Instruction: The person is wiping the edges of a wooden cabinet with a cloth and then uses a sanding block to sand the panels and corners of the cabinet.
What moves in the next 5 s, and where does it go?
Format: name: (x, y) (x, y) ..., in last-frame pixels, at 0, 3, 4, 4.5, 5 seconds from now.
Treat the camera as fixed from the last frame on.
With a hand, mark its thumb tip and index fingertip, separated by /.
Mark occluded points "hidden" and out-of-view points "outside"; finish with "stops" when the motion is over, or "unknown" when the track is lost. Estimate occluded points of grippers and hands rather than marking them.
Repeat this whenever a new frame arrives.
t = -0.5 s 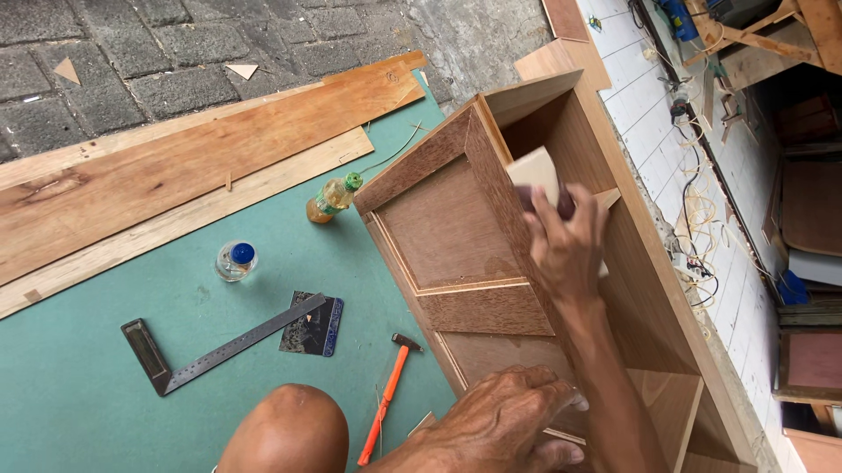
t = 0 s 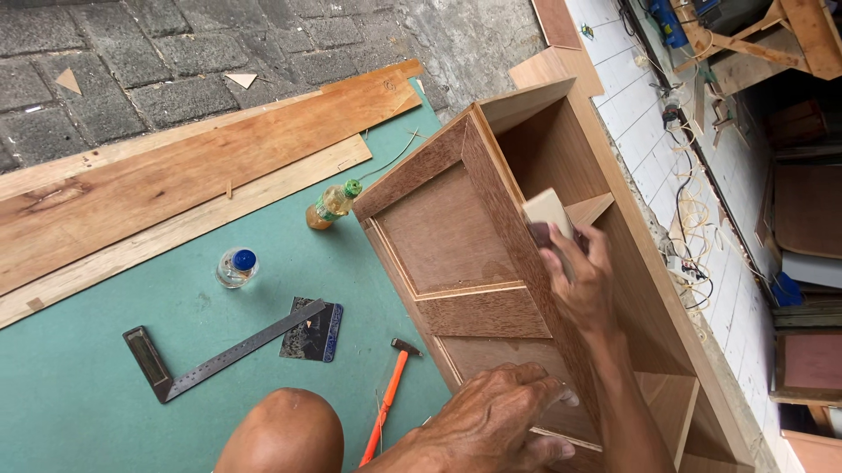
wooden sanding block with sandpaper: (554, 233) (467, 467) (533, 455) (545, 249) (562, 260)
left hand: (566, 453)/(570, 397) (576, 276)/(534, 229) (498, 259)/(554, 241) (473, 200)/(511, 158) (472, 198)/(512, 155)
right hand: (547, 253)/(555, 227) outside (524, 466)/(540, 453) (536, 240)/(546, 235) (554, 245)/(574, 241)

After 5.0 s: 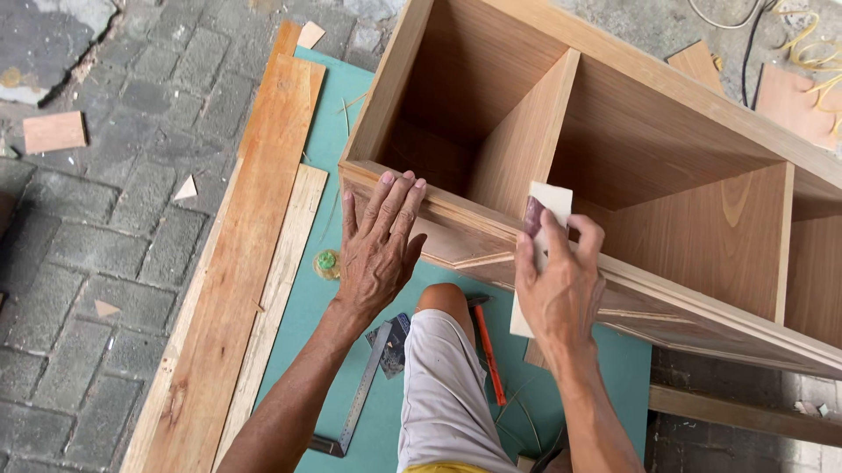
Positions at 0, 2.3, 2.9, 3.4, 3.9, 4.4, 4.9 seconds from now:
wooden sanding block with sandpaper: (542, 246) (523, 436) (545, 442) (576, 454) outside (604, 399) hidden
left hand: (422, 233)/(423, 181) (443, 232)/(407, 170) (707, 398)/(765, 359) (587, 297)/(582, 239) outside/(797, 438) (613, 416)/(618, 366) (413, 259)/(396, 195)
right hand: (524, 237)/(546, 211) (535, 448)/(526, 429) (562, 456)/(552, 433) (591, 457)/(576, 433) outside (594, 429)/(600, 388) unknown

